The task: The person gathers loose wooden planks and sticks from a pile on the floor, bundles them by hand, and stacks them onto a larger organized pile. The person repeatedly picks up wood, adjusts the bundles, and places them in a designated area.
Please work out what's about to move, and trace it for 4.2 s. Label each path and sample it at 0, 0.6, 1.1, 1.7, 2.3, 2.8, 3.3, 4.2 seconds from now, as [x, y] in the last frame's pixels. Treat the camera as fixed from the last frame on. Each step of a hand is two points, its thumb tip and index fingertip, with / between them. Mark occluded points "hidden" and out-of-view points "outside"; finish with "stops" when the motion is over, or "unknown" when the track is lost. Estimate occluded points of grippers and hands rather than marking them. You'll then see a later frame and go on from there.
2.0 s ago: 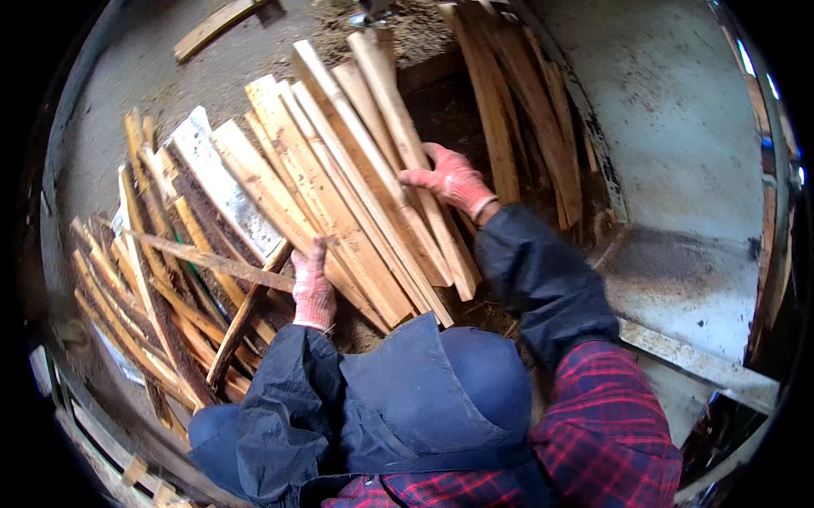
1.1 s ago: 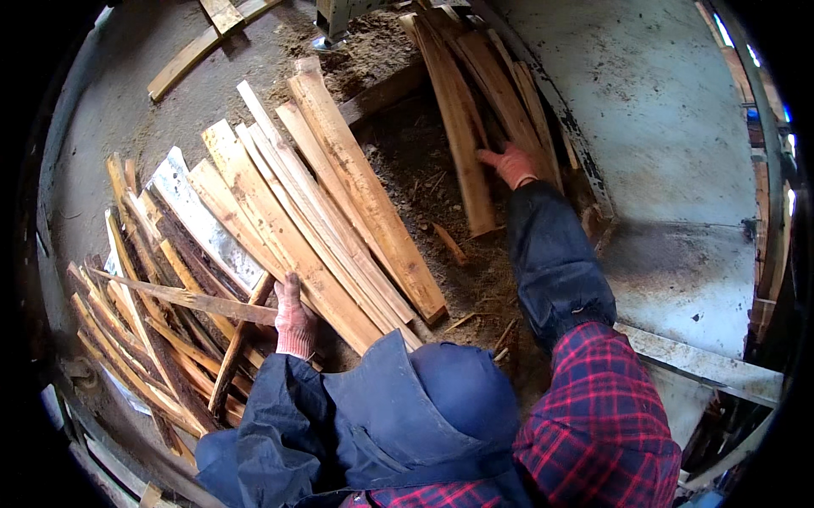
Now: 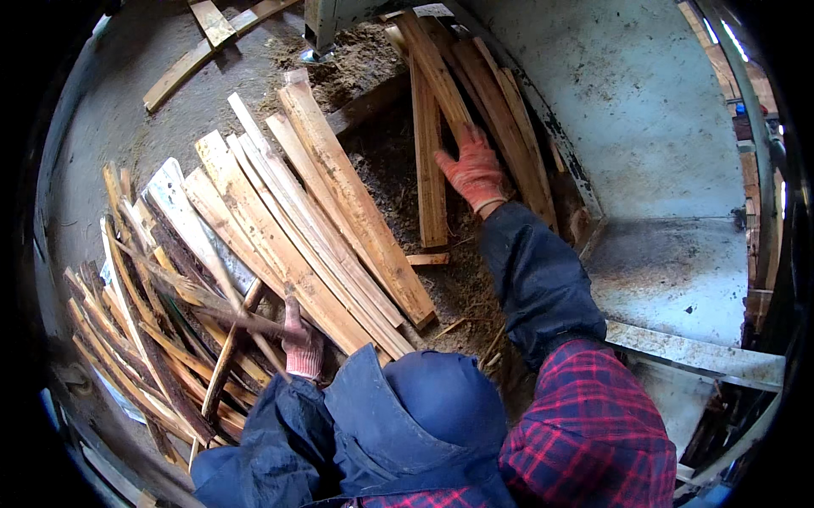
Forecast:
flat pointed wooden stick: [210, 302] [224, 313] [222, 351] [232, 341] stops
thin pale wooden stick: [223, 282] [223, 282] [160, 248] [187, 268] [187, 268] [187, 268] [187, 268] hidden
dark bark strip: hidden hidden [153, 379] [135, 390] stops
wide tan plank: [439, 83] [451, 148] [422, 185] [369, 143] [370, 196] stops
long yellowish plank: hidden hidden hidden hidden [203, 280] [183, 349] [207, 242] [207, 242]
pale curved wooden stick: hidden hidden hidden [481, 191] [481, 191] [481, 191] [461, 173] [202, 327]
left hand: [294, 301]/[304, 287] [286, 323]/[286, 310] [148, 377]/[172, 320] [255, 303]/[266, 293] [244, 293]/[247, 277] [215, 347]/[186, 348] [213, 339]/[170, 332] [261, 359]/[230, 336]
right hand: [437, 155]/[463, 120] [449, 173]/[456, 166] [426, 160]/[425, 162] [443, 207]/[457, 173] [298, 353]/[270, 310] [453, 204]/[472, 163] [463, 196]/[477, 173] [449, 160]/[490, 121]

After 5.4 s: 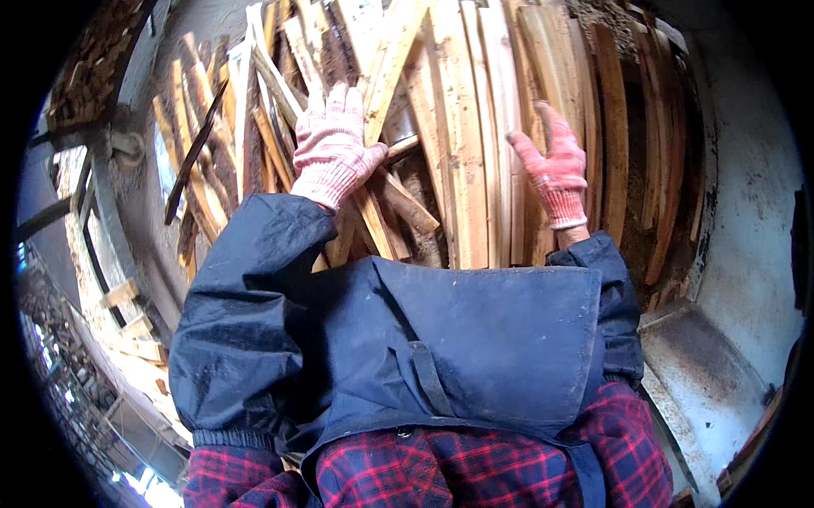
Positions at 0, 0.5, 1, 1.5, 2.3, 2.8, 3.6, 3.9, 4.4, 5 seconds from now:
bundle of wooden planks: [496, 140] [496, 140] [496, 140] [496, 140] [496, 140] [496, 140] [496, 140] [496, 140] [515, 125] [497, 121]
long yellowish plank: [392, 70] [359, 114] [493, 96] [524, 110] [524, 110] [524, 110] hidden hidden hidden hidden
pale curved wooden stick: [286, 95] [329, 209] [305, 169] [320, 118] stops
thick orange plank: hidden hidden hidden [659, 130] [638, 79] [462, 102] [462, 102] [462, 102] [488, 117] [460, 129]
wide brown plank: hidden hidden hidden hidden hidden [673, 119] [655, 163] [609, 138] [588, 101] [568, 89]
left hand: [376, 148]/[354, 92] [322, 186]/[320, 143] [434, 166]/[434, 138] [431, 135]/[407, 142] [423, 146]/[408, 152] [406, 137]/[401, 145] [412, 146]/[402, 152] [418, 141]/[408, 147] [453, 141]/[448, 150] [394, 153]/[436, 147]
right hand: [511, 133]/[540, 108] [351, 140]/[360, 115] [487, 54]/[505, 35] [582, 135]/[584, 137] [648, 145]/[664, 128] [660, 179]/[679, 184] [662, 135]/[674, 138] [623, 124]/[617, 120] [611, 108]/[601, 111] [584, 130]/[576, 115]

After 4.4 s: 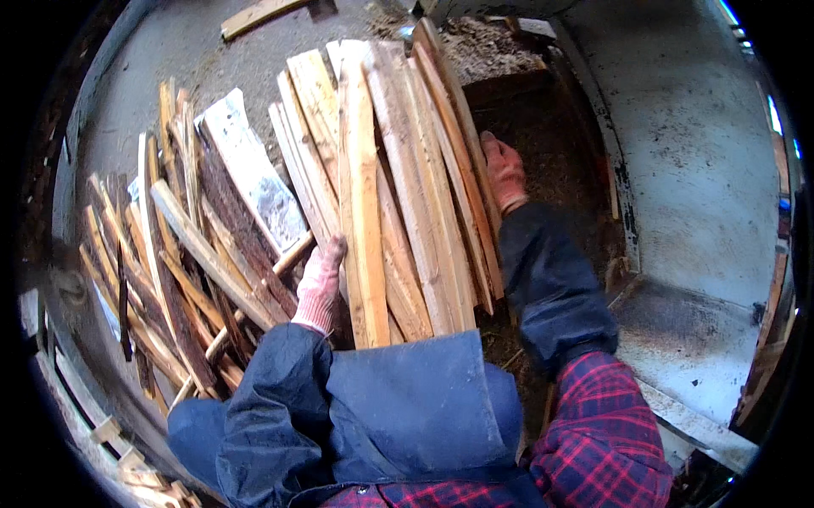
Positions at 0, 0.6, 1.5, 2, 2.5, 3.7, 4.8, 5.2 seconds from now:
bundle of wooden planks: [388, 197] [370, 199] [346, 217] [352, 214] [363, 205] [349, 207] [232, 162] hidden
thick orange plank: [362, 197] [340, 218] hidden hidden hidden hidden hidden hidden
wide brown plank: [458, 140] [434, 137] hidden hidden hidden hidden hidden hidden
thin reddish stick: hidden hidden [545, 119] [518, 87] [468, 47] [188, 275] hidden hidden
left hand: [335, 234]/[339, 238] [290, 258]/[329, 237] [294, 257]/[324, 237] [291, 267]/[319, 249] [302, 257]/[327, 238] [293, 253]/[324, 237] [212, 302]/[261, 265] unknown
right hand: [486, 135]/[480, 140] [460, 172]/[451, 158] [434, 179]/[468, 141] [534, 140]/[553, 136] [506, 180]/[492, 171] [433, 157]/[421, 164] [428, 42]/[377, 103] unknown

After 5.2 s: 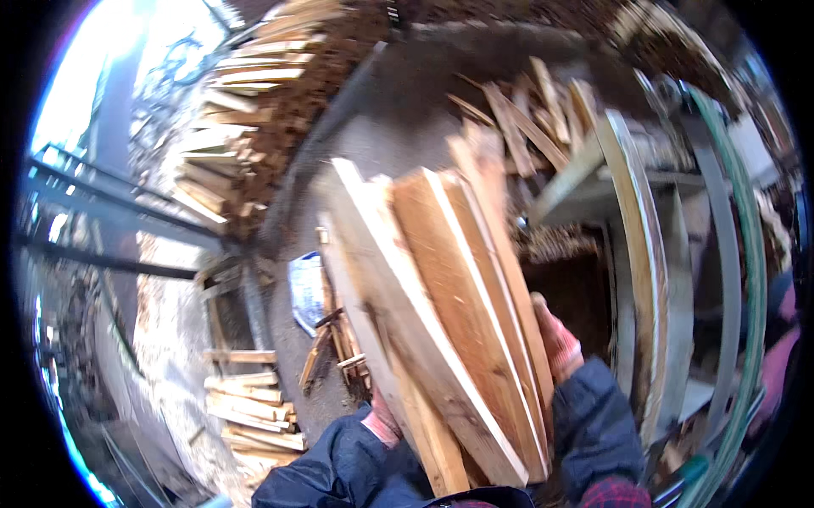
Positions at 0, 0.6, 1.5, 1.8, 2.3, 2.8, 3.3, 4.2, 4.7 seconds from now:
bundle of wooden planks: [445, 324] [433, 125] outside [272, 4] [257, 40] [266, 28] hidden hidden hidden
left hand: [382, 358]/[417, 354] [375, 206]/[422, 198] [282, 29]/[305, 20] [237, 20]/[259, 21] [266, 60]/[261, 77] [293, 88]/[296, 92] [271, 76]/[272, 85] [395, 19]/[394, 25] [444, 23]/[440, 30]
right hand: [535, 297]/[503, 307] [544, 91]/[504, 131] outside outside [284, 31]/[291, 19] [297, 24]/[312, 17] [361, 33]/[377, 44] [412, 39]/[412, 55] [450, 62]/[446, 81]

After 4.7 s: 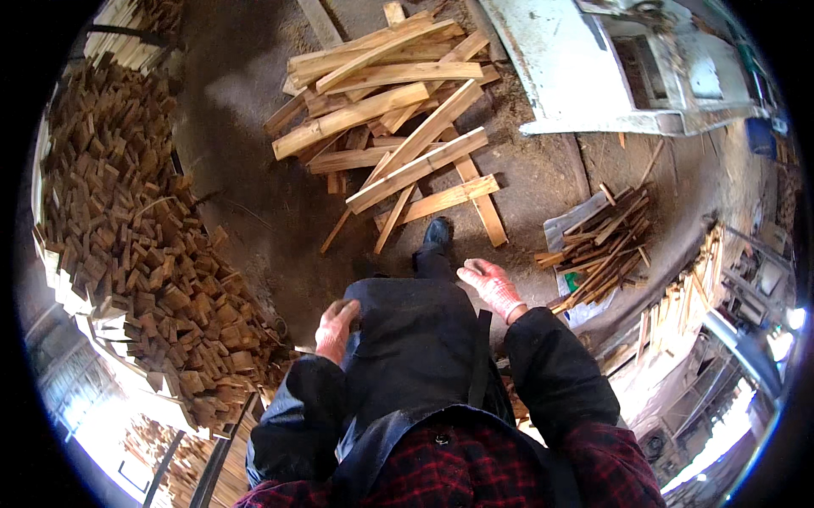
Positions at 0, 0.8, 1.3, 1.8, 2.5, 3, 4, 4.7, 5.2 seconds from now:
bark-backed stick: [346, 218] [346, 218] [383, 180] [464, 222] hidden hidden [571, 204] stops
light wooden plank: [417, 171] [439, 172] [432, 214] [444, 198] [444, 198] [448, 197] [439, 196] stops
wide grained plank: [426, 133] [426, 133] [426, 133] [426, 133] [426, 133] [426, 148] [458, 209] [457, 209] [429, 213]
long grained plank: [369, 157] [369, 157] [369, 157] [369, 157] [369, 157] [369, 157] [392, 153] [416, 223] [416, 223]
narrow wooden stick: [394, 218] [394, 218] [394, 218] [394, 218] [394, 218] [394, 218] [394, 218] [422, 162] [470, 188]
left hand: [353, 301]/[357, 299] [400, 231]/[391, 209] [368, 213]/[357, 200] [421, 247]/[420, 235] [401, 232]/[387, 212] [409, 178]/[402, 172] [391, 163]/[396, 139] [411, 210]/[399, 199] [431, 211]/[432, 198]
right hand: [461, 271]/[469, 262] [401, 177]/[422, 189] [434, 221]/[431, 223] [400, 253]/[388, 244] [566, 249]/[569, 245] [436, 206]/[431, 213] [444, 206]/[460, 204] [445, 217]/[466, 217] [437, 191]/[441, 185]

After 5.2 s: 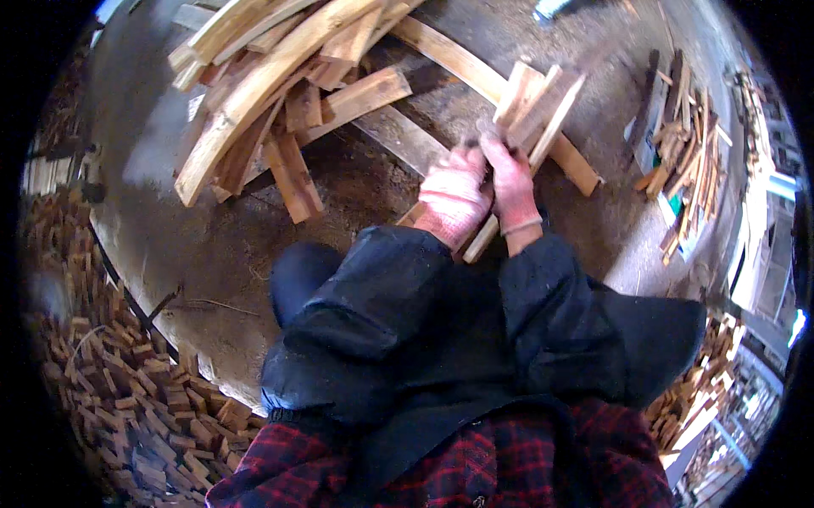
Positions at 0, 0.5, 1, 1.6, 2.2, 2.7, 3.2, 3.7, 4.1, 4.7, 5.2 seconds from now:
narrow wooden stick: [534, 108] [564, 135] stops
thick pale plank: [261, 89] [296, 51] [492, 156] [480, 155] [517, 124] hidden hidden hidden hidden hidden hidden
long pale plank: outside outside outside [441, 92] [474, 114] [474, 114] [474, 114] [474, 114] [474, 114] hidden hidden
pale knotted plank: outside outside outside outside outside [442, 125] [441, 149] [441, 149] [441, 149] [521, 108] [485, 116]
brown knotted plank: hidden hidden hidden [318, 51] [318, 51] [318, 51] [318, 49] [303, 54] [321, 82] [449, 133] [408, 137]
tan wooden plank: hidden hidden hidden hidden [381, 27] [381, 27] [381, 27] [381, 27] [381, 27] [381, 27] [398, 65]
left hand: [488, 179]/[478, 156] [271, 116]/[238, 81] [463, 177]/[438, 111] [398, 187]/[374, 145] [296, 40]/[277, 1] [383, 156]/[352, 100] [280, 108]/[249, 56] [278, 84]/[244, 66] [333, 99]/[313, 89] [435, 119]/[391, 79] [348, 149]/[326, 94]
right hand: [485, 135]/[481, 129] [563, 141]/[568, 140] [516, 142]/[543, 141] [515, 133]/[541, 133] [487, 131]/[535, 124] [495, 134]/[534, 125] [499, 139]/[533, 130] unknown

